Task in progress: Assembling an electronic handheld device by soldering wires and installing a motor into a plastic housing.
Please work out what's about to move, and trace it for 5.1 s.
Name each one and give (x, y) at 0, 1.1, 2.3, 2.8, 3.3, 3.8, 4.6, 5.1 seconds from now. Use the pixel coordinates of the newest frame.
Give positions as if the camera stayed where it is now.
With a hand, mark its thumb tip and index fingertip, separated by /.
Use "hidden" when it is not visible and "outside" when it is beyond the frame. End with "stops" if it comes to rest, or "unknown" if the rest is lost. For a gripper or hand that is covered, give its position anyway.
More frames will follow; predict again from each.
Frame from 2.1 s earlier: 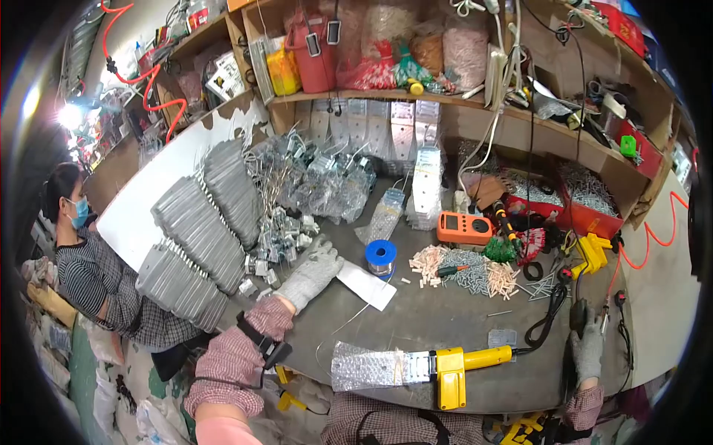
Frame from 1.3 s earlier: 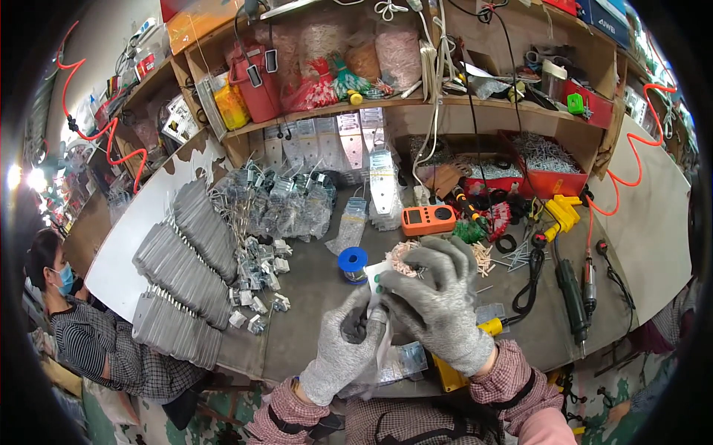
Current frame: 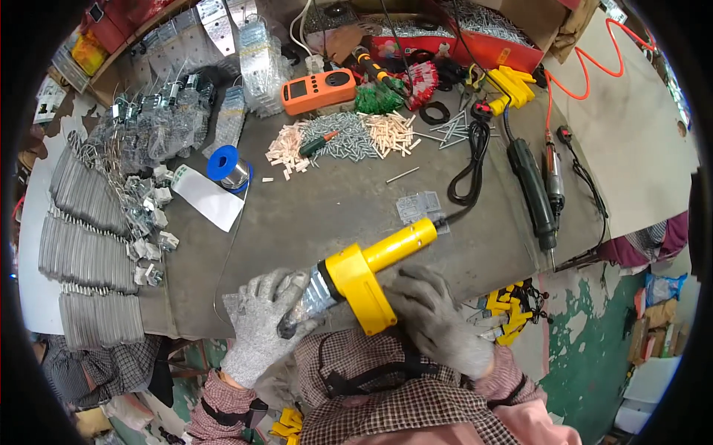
assembled yellow tool with wrapped blade and cord: (338, 283) outside (419, 66) (196, 401) (234, 349) hidden hidden hidden
black rubber ring: (435, 113) (435, 113) (435, 113) (435, 113) (435, 113) (435, 113) (435, 113) (460, 196)
left hand: (316, 325)/(298, 273) (274, 420)/(273, 395) (415, 334)/(414, 307) (251, 377)/(255, 362) (268, 350)/(269, 344) (192, 288)/(208, 287) (342, 315)/(345, 269) (398, 277)/(403, 247)
right hand: (404, 321)/(389, 299) (473, 255)/(448, 223) (418, 195)/(412, 176) (285, 413)/(252, 384) (308, 322)/(289, 315) (299, 329)/(287, 319) (445, 114)/(446, 113) (446, 195)/(443, 172)

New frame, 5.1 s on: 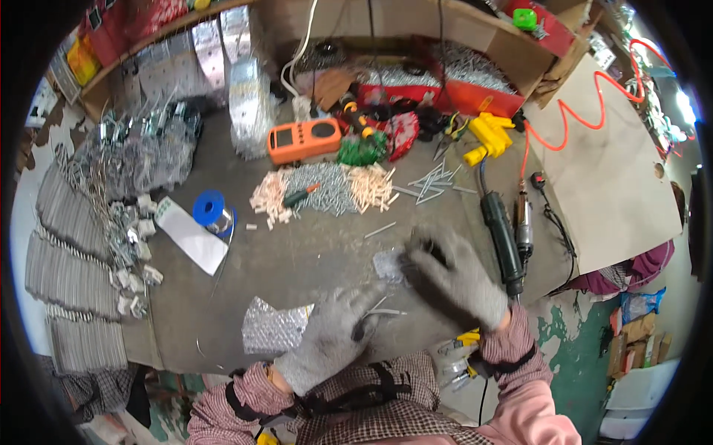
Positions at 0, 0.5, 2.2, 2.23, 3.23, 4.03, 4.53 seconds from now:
bubble-wrapped metal heating blade: (299, 327) (294, 326) (287, 338) (287, 338) hidden hidden (305, 336)
yellow T-shaped plastic housing: (486, 139) (486, 139) (387, 303) (388, 303) (379, 323) (375, 324) (381, 320)
black rubber ring: (429, 254) (357, 326) (324, 329) (324, 329) hidden hidden hidden
long silver screw: (380, 230) (380, 230) (405, 232) (406, 231) hidden hidden hidden
left hand: (370, 323)/(375, 296) (370, 329)/(368, 304) (392, 239)/(391, 232) (395, 239)/(394, 232) (407, 294)/(408, 285) (407, 299)/(409, 292) (375, 315)/(389, 270)
right hand: (417, 252)/(415, 229) (380, 326)/(374, 303) (448, 291)/(445, 282) (438, 305)/(434, 295) (410, 342)/(402, 329) (411, 342)/(397, 331) (390, 351)/(391, 332)

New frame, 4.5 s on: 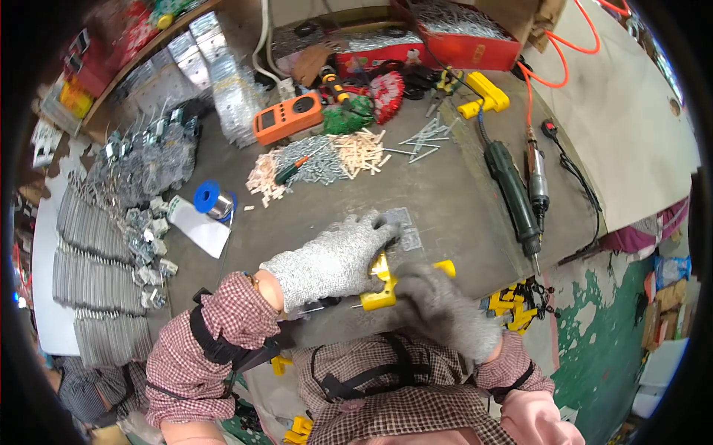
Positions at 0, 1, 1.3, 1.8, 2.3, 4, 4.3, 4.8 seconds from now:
bubble-wrapped metal heating blade: (306, 305) (276, 296) (276, 299) (276, 298) (275, 300) (269, 301) stops
yellow T-shaped plastic housing: (385, 287) (361, 266) (350, 267) (355, 270) (353, 272) stops
dark green electric screwdriver: (514, 197) (514, 197) (514, 197) (540, 160) (468, 230) (443, 225) stops
left hand: (380, 282)/(392, 233) (348, 315)/(331, 267) (348, 312)/(329, 271) (345, 314)/(324, 271) (342, 319)/(326, 271) (341, 323)/(326, 282) stops
right hand: (396, 320)/(394, 299) (373, 289)/(375, 252) (360, 284)/(366, 250) (546, 159)/(537, 142) (512, 207)/(498, 190) (496, 188)/(470, 177) (495, 188)/(469, 175) (491, 184)/(469, 176)

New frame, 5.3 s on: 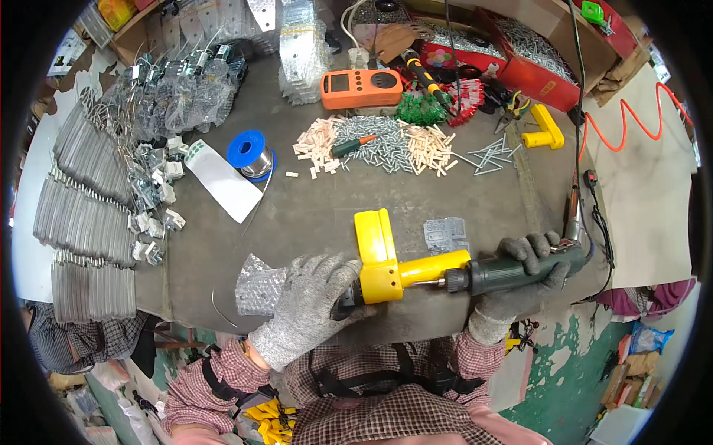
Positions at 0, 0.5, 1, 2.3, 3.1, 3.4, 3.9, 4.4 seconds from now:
bubble-wrapped metal heating blade: (290, 290) (289, 291) (289, 294) (288, 274) (314, 278) (314, 278) (297, 275) (282, 277)
yellow T-shaped plastic housing: (383, 267) (380, 266) (380, 270) (390, 273) (385, 276) (385, 276) (396, 273) (380, 294)
dark green electric screwdriver: (513, 270) (507, 269) (502, 272) hidden (552, 204) stops
red indicator light with wires: hidden hidden hidden hidden hidden hidden (486, 213) (391, 259)
black rubber ring: (358, 293) (354, 293) (354, 300) (353, 275) (350, 271) (350, 271) hidden hidden
left hand: (369, 316)/(357, 263) (369, 313)/(354, 262) (368, 321)/(351, 272) (380, 284)/(368, 240) (421, 135)/(411, 90) (421, 132)/(416, 98) (394, 296)/(408, 260) (371, 259)/(381, 238)
right hand: (571, 265)/(562, 237) (558, 260)/(546, 236) (559, 265)/(542, 242) (472, 109)/(473, 101) (443, 81)/(444, 78) (441, 88)/(439, 82) (456, 230)/(448, 223) (414, 270)/(402, 254)

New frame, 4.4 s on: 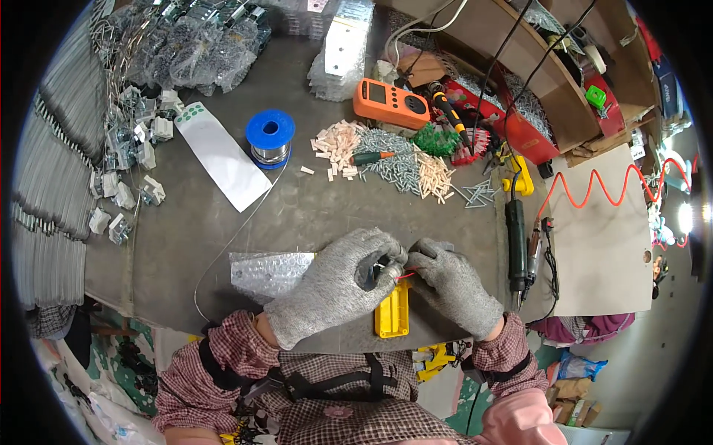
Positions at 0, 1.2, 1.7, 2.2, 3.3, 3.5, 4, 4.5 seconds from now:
bubble-wrapped metal heating blade: (290, 278) (290, 278) (290, 278) (295, 284) (297, 297) (294, 268) (300, 296) (302, 298)
yellow T-shaped plastic housing: (392, 306) (392, 306) (392, 306) (408, 285) (426, 288) (427, 266) (401, 324) (405, 315)
red indicator light with wires: (408, 274) (432, 295) (423, 285) (429, 309) (426, 333) (421, 323) (409, 297) (398, 272)
left hand: (387, 272)/(400, 254) (397, 278)/(397, 263) (397, 305)/(405, 291) (345, 298)/(377, 265) (400, 314)/(415, 271) (404, 296)/(413, 244) (368, 338)/(400, 304) (374, 285)/(375, 240)
right hand: (414, 285)/(407, 269) (418, 293)/(410, 275) (416, 293)/(406, 274) (458, 249)/(454, 235) (411, 298)/(425, 276) (413, 274)/(427, 252) (415, 326)/(401, 298) (400, 285)/(394, 271)

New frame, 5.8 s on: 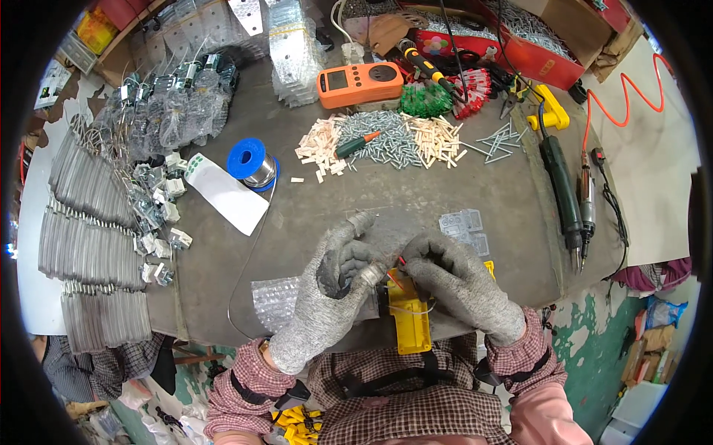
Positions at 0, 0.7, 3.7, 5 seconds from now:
left hand: (377, 270)/(361, 218) (370, 271)/(350, 218) (373, 271)/(351, 278) (339, 236)/(336, 224)
right hand: (410, 263)/(403, 258) (411, 263)/(413, 254) (388, 274)/(391, 272) (396, 280)/(391, 264)

